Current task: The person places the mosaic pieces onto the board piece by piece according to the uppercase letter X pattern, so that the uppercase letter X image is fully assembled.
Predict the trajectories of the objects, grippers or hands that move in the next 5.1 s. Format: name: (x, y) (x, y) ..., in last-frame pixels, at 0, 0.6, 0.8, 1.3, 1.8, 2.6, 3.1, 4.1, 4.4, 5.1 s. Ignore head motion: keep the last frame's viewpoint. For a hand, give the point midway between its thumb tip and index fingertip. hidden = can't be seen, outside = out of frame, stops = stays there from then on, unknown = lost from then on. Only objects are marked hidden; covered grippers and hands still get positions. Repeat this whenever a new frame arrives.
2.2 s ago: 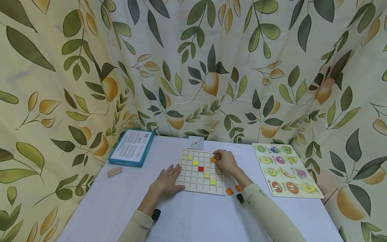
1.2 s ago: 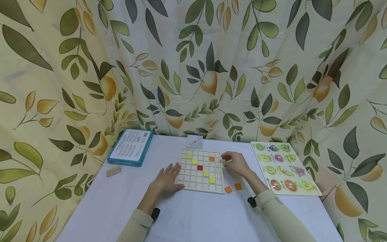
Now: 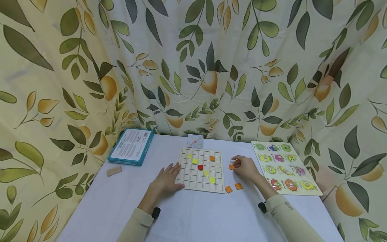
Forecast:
orange square mosaic tile: (232, 167) (227, 164) (224, 163) (217, 162) (211, 162) (207, 162) stops
right hand: (240, 165) (235, 161) (232, 160) (225, 159) (219, 159) (215, 160) (214, 160) (224, 166) (233, 171) (244, 183)

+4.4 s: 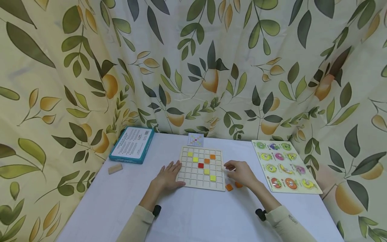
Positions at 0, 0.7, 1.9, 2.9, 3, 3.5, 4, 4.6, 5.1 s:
orange square mosaic tile: (238, 185) (239, 184) (233, 176) (218, 170) (217, 169) (207, 170) (201, 170) (195, 170) (194, 170)
right hand: (233, 170) (245, 182) (241, 173) (226, 166) (224, 166) (214, 166) (208, 167) (202, 166) (201, 167)

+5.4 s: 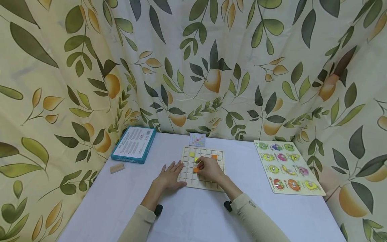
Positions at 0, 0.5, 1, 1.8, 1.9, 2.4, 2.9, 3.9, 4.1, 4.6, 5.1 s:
orange square mosaic tile: (231, 189) (231, 189) (231, 189) (231, 189) (231, 189) (231, 189) (230, 189) (215, 177) (210, 175) (199, 173) (191, 174)
right hand: (203, 168) (207, 168) (220, 170) (235, 184) (237, 186) (239, 186) (238, 185) (222, 173) (217, 171) (206, 170) (198, 170)

